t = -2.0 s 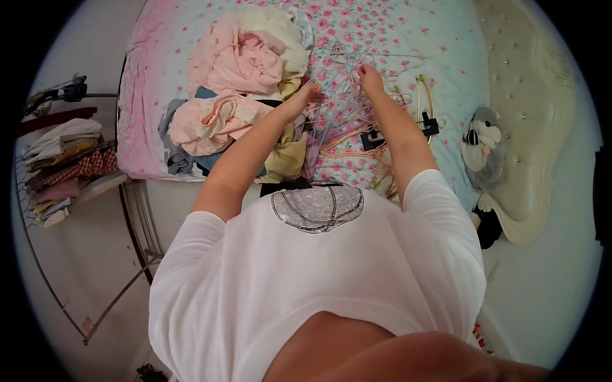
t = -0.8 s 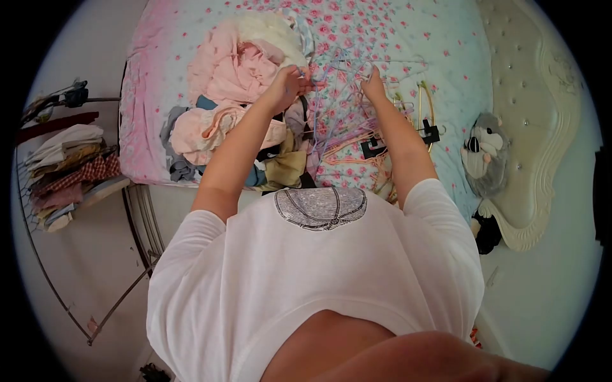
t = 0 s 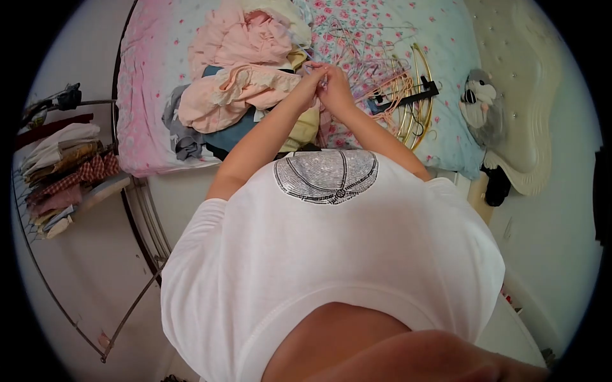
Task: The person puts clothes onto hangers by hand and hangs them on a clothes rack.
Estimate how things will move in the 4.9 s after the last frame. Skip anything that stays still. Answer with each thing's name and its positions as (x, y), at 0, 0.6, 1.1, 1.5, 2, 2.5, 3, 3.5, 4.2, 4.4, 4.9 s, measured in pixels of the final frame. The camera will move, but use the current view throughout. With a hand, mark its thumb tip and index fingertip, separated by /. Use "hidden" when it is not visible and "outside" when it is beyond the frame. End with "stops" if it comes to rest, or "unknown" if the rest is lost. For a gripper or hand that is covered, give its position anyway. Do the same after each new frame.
blue wire hanger: (330, 76) (311, 89) (288, 90) (295, 89) (241, 86) (240, 73) (212, 73) (207, 66) (210, 68) (205, 84) (207, 97)
peach top with lace collar: (234, 97) (234, 97) (229, 97) (228, 103) (217, 110) (217, 108) (217, 107) (222, 104) (228, 106) (226, 110) (224, 111)
left hand: (323, 65)/(320, 66) (282, 96)/(285, 84) (228, 97)/(229, 90) (217, 101)/(216, 95) (217, 103)/(217, 95) (201, 84)/(199, 77) (164, 101)/(162, 92) (164, 107)/(162, 100) (173, 103)/(172, 99) (172, 108)/(170, 101) (175, 115)/(174, 107)
right hand: (320, 84)/(320, 66) (310, 89)/(306, 85) (307, 82)/(306, 83) (313, 75)/(320, 83) (233, 83)/(238, 86) (252, 68)/(258, 62) (270, 99)/(257, 82) (281, 82)/(288, 61) (289, 81)/(304, 51) (290, 82)/(290, 65) (292, 86)/(292, 73)

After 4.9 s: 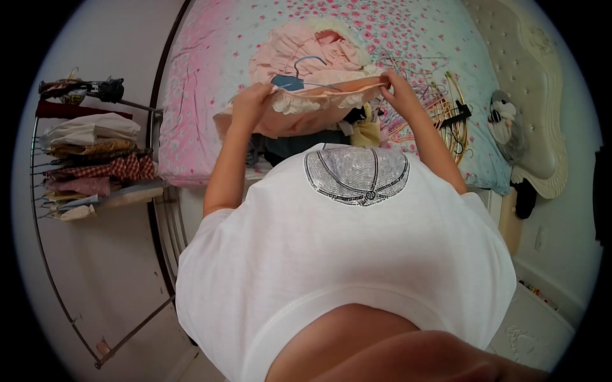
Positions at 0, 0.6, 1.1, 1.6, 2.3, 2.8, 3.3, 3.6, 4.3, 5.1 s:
blue wire hanger: (308, 84) (307, 89) (298, 114) (197, 134) (104, 249) (100, 263) (88, 251) (83, 247) (47, 241) hidden
peach top with lace collar: (306, 111) (303, 109) (295, 122) (232, 153) (135, 241) (125, 246) (99, 247) (96, 245) (70, 250) (78, 230)
left hand: (272, 95)/(272, 87) (274, 109)/(273, 104) (275, 133)/(272, 127) (187, 175)/(184, 170) (126, 272)/(127, 270) (119, 274)/(119, 271) (102, 243)/(100, 245) (93, 236)/(91, 237) (51, 236)/(48, 235) (55, 223)/(53, 221)
right hand: (382, 88)/(382, 78) (368, 90)/(364, 72) (350, 105)/(349, 99) (241, 96)/(249, 85) (97, 211)/(91, 205) (108, 234)/(105, 233) (107, 247)/(101, 243) (99, 237)/(92, 236) (56, 235)/(55, 236) (58, 226)/(57, 226)

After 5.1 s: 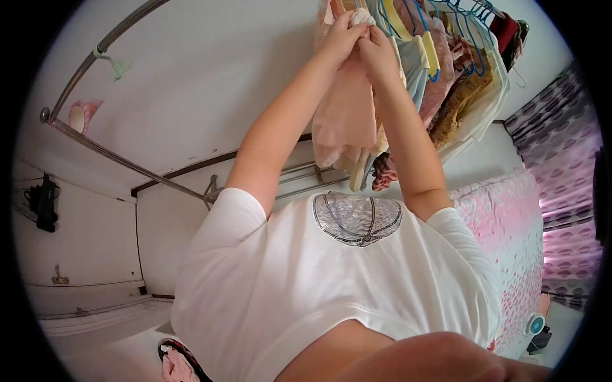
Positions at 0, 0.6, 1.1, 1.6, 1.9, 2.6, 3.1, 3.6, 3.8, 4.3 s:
peach top with lace collar: (346, 105) (359, 110) (382, 69) (417, 200) stops
left hand: (365, 24)/(364, 13) (362, 41)/(363, 32) (380, 112)/(378, 93) (427, 218)/(436, 197) (430, 288)/(444, 274) (426, 340)/(440, 332) unknown
right hand: (358, 36)/(354, 26) (364, 50)/(366, 36) (381, 117)/(384, 99) (422, 218)/(433, 206) (425, 290)/(445, 294) (410, 360)/(420, 370) (436, 366)/(445, 373) (444, 373)/(457, 372) (438, 375)/(449, 372) (454, 369)/(463, 366)

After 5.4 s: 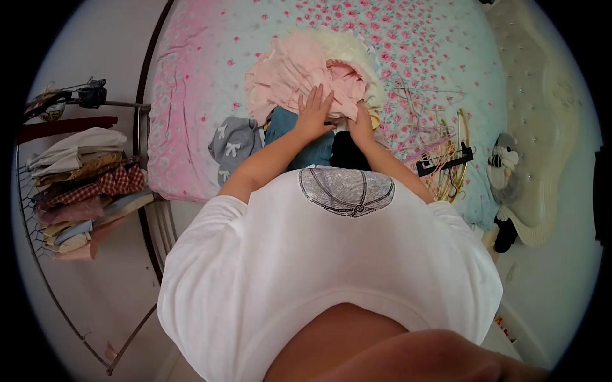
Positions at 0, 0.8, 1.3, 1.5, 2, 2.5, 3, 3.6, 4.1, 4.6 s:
pink garment with white lining: (304, 76) (294, 118) (288, 130) (301, 145) (292, 180) (323, 169) (332, 164) (301, 156) (303, 154) (318, 148)
left hand: (332, 126)/(332, 91) (310, 171)/(318, 160) (278, 162)/(278, 141) (293, 157)/(289, 127) (317, 199)/(313, 182) (306, 164)/(305, 149) (333, 202)/(335, 196) (288, 172)/(286, 166) (280, 157)/(276, 151) (306, 148)/(301, 144)
right hand: (349, 115)/(351, 103) (352, 120)/(358, 110) (344, 132)/(342, 131) (359, 149)/(359, 144) (328, 209)/(333, 201) (389, 189)/(398, 186) (445, 170)/(454, 167) (373, 180)/(376, 171) (381, 188)/(389, 180) (393, 176)/(402, 172)

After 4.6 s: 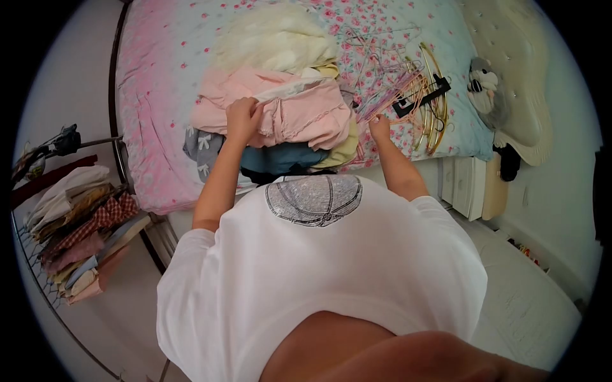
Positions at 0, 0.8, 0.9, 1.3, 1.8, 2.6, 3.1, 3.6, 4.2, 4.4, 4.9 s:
pink garment with white lining: (279, 109) (288, 97) (287, 97) (287, 96) (287, 95) (288, 96) (287, 98) (285, 98) (282, 100) (282, 102) (280, 106)
bunch of pastel wire hangers: (378, 69) (378, 69) (376, 56) (380, 59) (380, 57) (379, 60) (378, 58) (373, 59) (369, 59) (371, 61) (368, 64)
left hand: (262, 107)/(257, 105) (270, 104)/(266, 103) (269, 104)/(265, 104) (271, 103)/(267, 101) (273, 103)/(270, 101) (272, 105)/(269, 103) (275, 107)/(273, 105) (278, 110)/(274, 108) (280, 111)/(276, 111) (280, 112)/(276, 112) (279, 119)/(275, 117)
right hand: (369, 120)/(378, 114) (344, 89)/(346, 81) (350, 91)/(350, 82) (361, 96)/(366, 89) (359, 87)/(363, 87) (356, 96)/(380, 93) (366, 87)/(379, 84) (378, 74)/(381, 71) (338, 81)/(350, 76) (343, 91)/(358, 89) (337, 95)/(344, 94)

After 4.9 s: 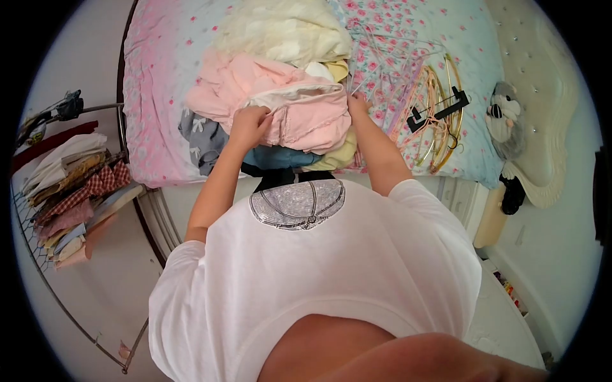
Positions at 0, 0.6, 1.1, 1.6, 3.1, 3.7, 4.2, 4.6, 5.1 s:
bunch of pastel wire hangers: (384, 67) (384, 70) (389, 72) (397, 64) (391, 68) stops
peach wire hangers: (427, 111) (427, 111) (425, 110) (411, 95) (399, 91) stops
right hand: (344, 95)/(353, 94) (352, 97)/(359, 101) (395, 107)/(398, 108) (408, 103)/(404, 100) (390, 113)/(395, 103) (391, 110)/(392, 105) (388, 111)/(393, 101) (385, 112)/(390, 100) (390, 110)/(393, 102)

